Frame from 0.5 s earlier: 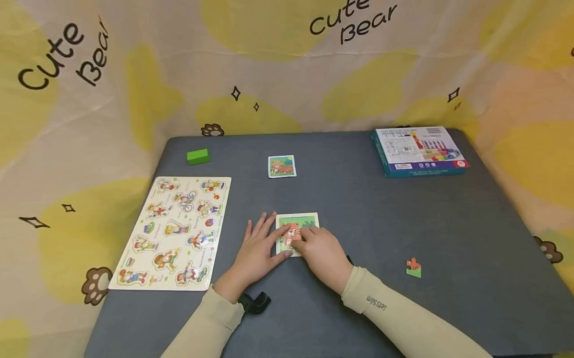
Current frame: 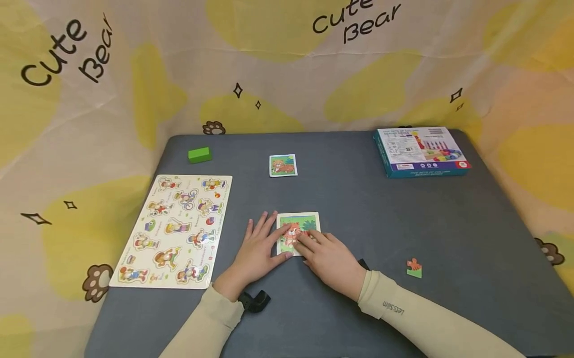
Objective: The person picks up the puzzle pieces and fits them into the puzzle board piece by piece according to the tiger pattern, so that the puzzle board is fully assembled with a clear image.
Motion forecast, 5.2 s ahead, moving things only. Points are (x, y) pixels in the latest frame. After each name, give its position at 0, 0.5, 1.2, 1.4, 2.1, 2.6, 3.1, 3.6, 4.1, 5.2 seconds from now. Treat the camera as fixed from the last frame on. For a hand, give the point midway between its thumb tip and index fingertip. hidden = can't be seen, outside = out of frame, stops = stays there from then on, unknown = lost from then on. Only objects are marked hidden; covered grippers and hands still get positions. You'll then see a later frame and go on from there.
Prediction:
orange and green jigsaw piece: (414, 267) (414, 267) (414, 267) (414, 267) (414, 267) (414, 267) (385, 257) (356, 246) (313, 237) (311, 244)

